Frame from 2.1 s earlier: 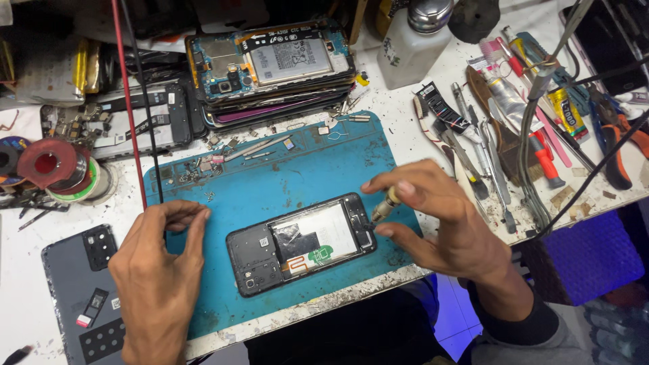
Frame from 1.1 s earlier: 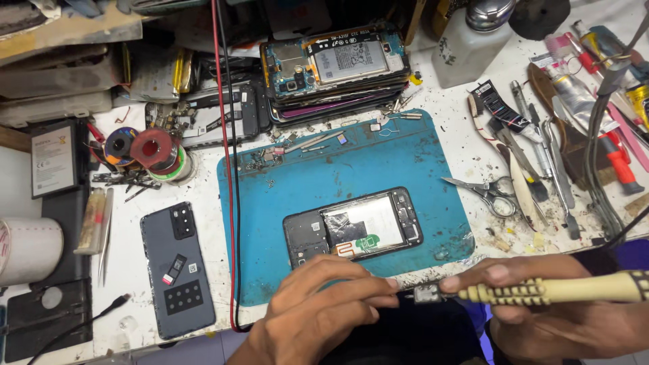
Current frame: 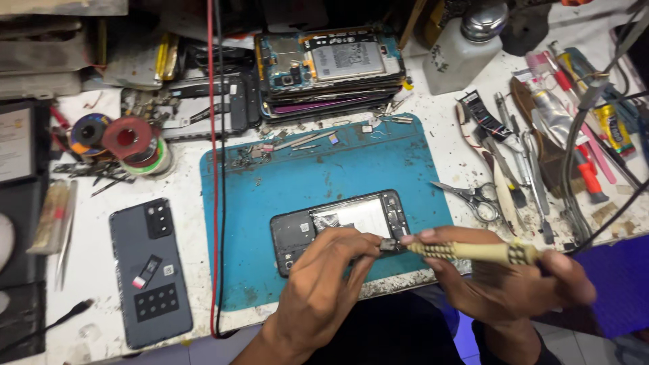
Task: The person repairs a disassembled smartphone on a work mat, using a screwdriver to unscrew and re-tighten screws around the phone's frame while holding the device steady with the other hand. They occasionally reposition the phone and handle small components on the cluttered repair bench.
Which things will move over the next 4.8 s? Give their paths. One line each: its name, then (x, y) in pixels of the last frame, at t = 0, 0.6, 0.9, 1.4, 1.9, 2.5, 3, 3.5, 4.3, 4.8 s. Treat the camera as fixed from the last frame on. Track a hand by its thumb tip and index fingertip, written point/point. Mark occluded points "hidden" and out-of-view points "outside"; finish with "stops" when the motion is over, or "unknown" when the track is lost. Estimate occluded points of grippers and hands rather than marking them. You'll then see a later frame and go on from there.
cream-handled precision screwdriver: (469, 250) (465, 162) (464, 164) (458, 163) (455, 161) (427, 153) (428, 160) (427, 161) (435, 162) (455, 182)
left hand: (373, 261)/(367, 246) (430, 277)/(409, 215) (432, 275)/(404, 211) (428, 272)/(401, 212) (429, 274)/(402, 214) (426, 278)/(398, 210) (419, 289)/(387, 219) (258, 211)/(249, 193) (274, 209)/(264, 209) (332, 263)/(314, 258)
right hand: (526, 273)/(444, 215) (447, 177)/(499, 139) (439, 182)/(456, 142) (438, 174)/(480, 144) (436, 172)/(478, 145) (418, 176)/(442, 115) (421, 171)/(453, 130) (421, 183)/(459, 135) (426, 174)/(460, 142) (448, 203)/(482, 154)

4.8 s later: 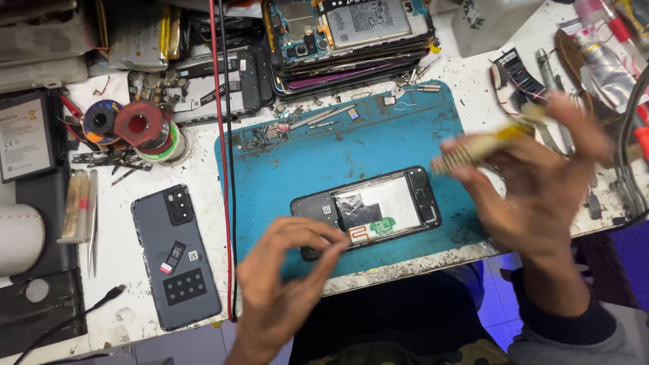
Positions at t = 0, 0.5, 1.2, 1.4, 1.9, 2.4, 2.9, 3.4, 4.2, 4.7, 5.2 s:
cream-handled precision screwdriver: (482, 148) (502, 256) (457, 281) (447, 278) (418, 265) (369, 225) (308, 201) (294, 189) (336, 210) (336, 206) (327, 212)
left hand: (344, 243)/(324, 239) (380, 272)/(352, 265) (338, 272)/(305, 265) (332, 272)/(301, 265) (328, 263)/(297, 258) (306, 243)/(275, 240) (294, 253)/(258, 225) (310, 260)/(282, 228) (286, 244)/(276, 225) (283, 241)/(274, 227) (288, 243)/(278, 233)
right hand: (473, 172)/(515, 113) (568, 244)/(457, 260) (436, 282)/(413, 259) (420, 275)/(397, 253) (445, 268)/(379, 245) (368, 228)/(337, 213) (315, 220)/(309, 175) (306, 211)/(282, 164) (368, 188)/(324, 206) (365, 180)/(320, 210) (346, 199)/(310, 216)

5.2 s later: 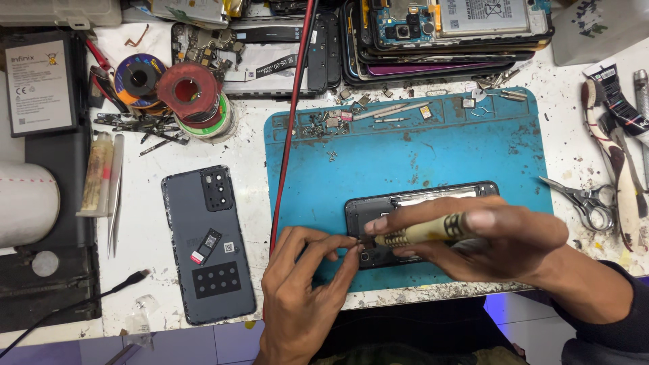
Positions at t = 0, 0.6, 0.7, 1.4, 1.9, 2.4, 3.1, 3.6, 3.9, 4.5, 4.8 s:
cream-handled precision screwdriver: (424, 231) (412, 213) (411, 212) (405, 220) (377, 206) (374, 191) (377, 217) (380, 202) (385, 207) (417, 108) (398, 113)
left hand: (354, 252)/(347, 240) (365, 256)/(347, 226) (365, 256)/(347, 225) (377, 249)/(362, 219) (373, 253)/(359, 231) (364, 262)/(356, 232) (351, 261)/(353, 236) (347, 258)/(355, 223) (359, 257)/(355, 232) (362, 252)/(348, 214) (360, 252)/(348, 220)
right hand: (458, 222)/(394, 230) (456, 200)/(396, 207) (451, 202)/(395, 207) (409, 228)/(412, 204) (369, 227)/(387, 186) (367, 211)/(377, 167) (366, 237)/(385, 203) (373, 228)/(391, 208) (369, 222)/(396, 193) (400, 129)/(455, 80) (386, 132)/(428, 95)

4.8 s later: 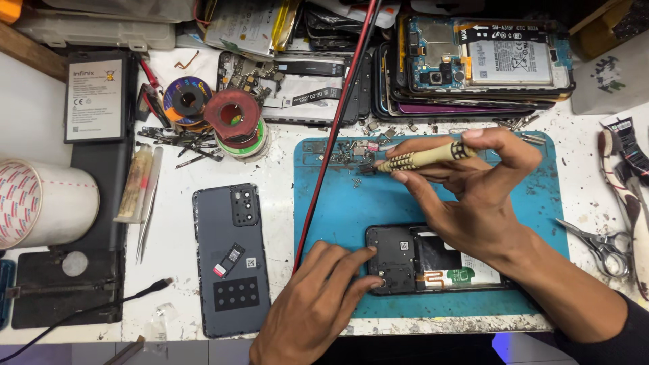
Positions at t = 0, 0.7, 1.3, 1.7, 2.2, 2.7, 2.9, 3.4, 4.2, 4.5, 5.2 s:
cream-handled precision screwdriver: (424, 157) (446, 159) (421, 184) (424, 191) (433, 255) (599, 271) (628, 274) (604, 266) (485, 223) (481, 228) (478, 232)
left hand: (375, 286)/(365, 252) (356, 265)/(339, 231) (355, 268)/(348, 253) (353, 268)/(348, 255) (358, 273)/(353, 260) (449, 276)/(448, 269) (478, 273)/(479, 267) (476, 277)/(481, 257) (425, 358)/(396, 257) stops
right hand: (409, 172)/(456, 146) (427, 174)/(492, 109) (411, 206)/(452, 134) (413, 215)/(456, 144) (414, 271)/(409, 229) (527, 299)/(565, 250) (563, 282)/(603, 241) (547, 282)/(619, 233) (462, 232)/(540, 198) (460, 236)/(530, 202) (458, 243)/(518, 214)

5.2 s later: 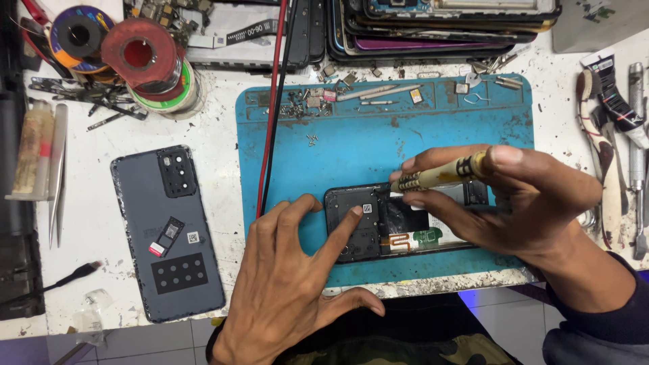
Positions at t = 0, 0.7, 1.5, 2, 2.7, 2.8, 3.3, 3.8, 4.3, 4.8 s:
cream-handled precision screwdriver: (438, 175) (435, 174) (420, 165) (408, 147) (380, 149) (381, 157) (390, 141) (383, 138) (454, 187) (431, 200)
left hand: (383, 315)/(353, 214) (380, 310)/(353, 214) (377, 298)/(351, 208) (312, 155)/(294, 134) (300, 135)/(285, 130) (298, 136)/(283, 133) (292, 141)/(287, 132) (308, 175)/(288, 165) (353, 245)/(313, 234) (353, 246)/(317, 230)
right hand: (418, 192)/(480, 148) (420, 195)/(475, 143) (406, 204)/(445, 133) (381, 183)/(404, 111) (358, 187)/(368, 117) (354, 190)/(379, 124) (378, 162)/(408, 117) (374, 179)/(398, 106) (420, 220)/(547, 130) (490, 168)/(397, 212)

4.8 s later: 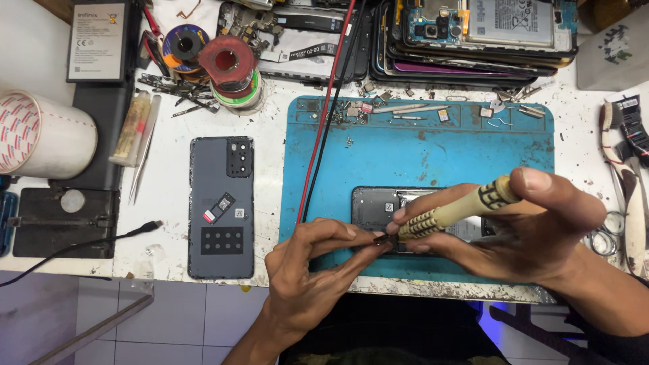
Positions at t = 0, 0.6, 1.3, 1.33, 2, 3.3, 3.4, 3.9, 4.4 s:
cream-handled precision screwdriver: (453, 212) (429, 227) (414, 211) (415, 211) (400, 227) (376, 203) (382, 212) (383, 212) (384, 198)
left hand: (376, 248)/(347, 225) (366, 232)/(341, 213) (380, 277)/(344, 209) (380, 277)/(344, 209) (383, 278)/(352, 211) (346, 146)/(332, 139) (345, 144)/(333, 141) (344, 142)/(336, 137) (333, 146)/(323, 143)
right hand: (509, 186)/(421, 222) (416, 251)/(405, 227) (408, 232)/(424, 191) (409, 232)/(423, 191) (406, 247)/(407, 214) (366, 230)/(374, 200) (359, 234)/(369, 197) (360, 232)/(382, 202) (377, 228)/(384, 192)

